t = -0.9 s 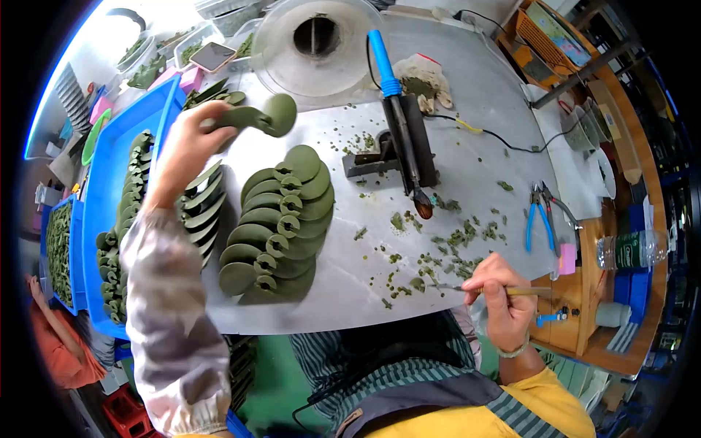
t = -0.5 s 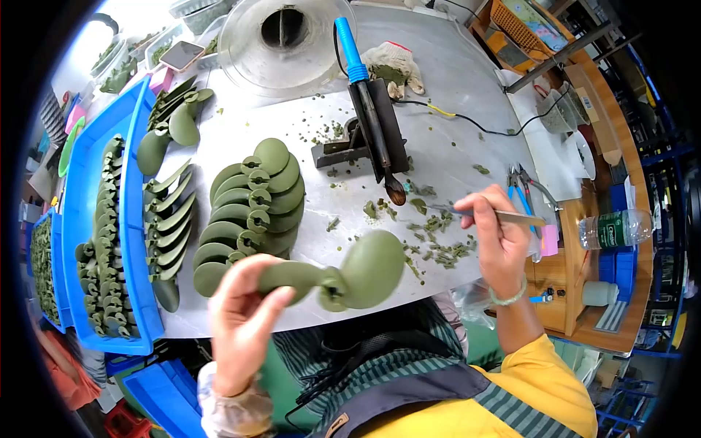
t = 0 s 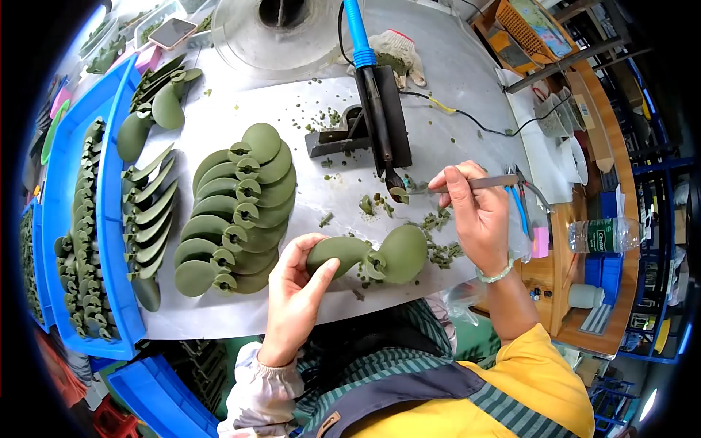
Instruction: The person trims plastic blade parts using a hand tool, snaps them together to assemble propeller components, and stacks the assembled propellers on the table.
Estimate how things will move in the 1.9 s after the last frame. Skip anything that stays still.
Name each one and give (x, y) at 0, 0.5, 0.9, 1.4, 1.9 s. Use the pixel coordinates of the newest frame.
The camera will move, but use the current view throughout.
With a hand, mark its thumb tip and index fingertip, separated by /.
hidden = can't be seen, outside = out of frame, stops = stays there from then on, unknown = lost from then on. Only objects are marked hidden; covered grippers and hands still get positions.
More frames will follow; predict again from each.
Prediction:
green two-blade propeller: (375, 263) (376, 251) (374, 251) (373, 248) (373, 245)
metal tweezers: (464, 185) (465, 184) (464, 184) (462, 243) (456, 242)
small green curved plastic piece: (400, 195) (398, 193) (397, 195) (385, 241) (381, 240)
right hand: (445, 172)/(438, 187) (446, 170)/(439, 185) (447, 170)/(437, 185) (437, 229)/(431, 238) (427, 232)/(427, 237)

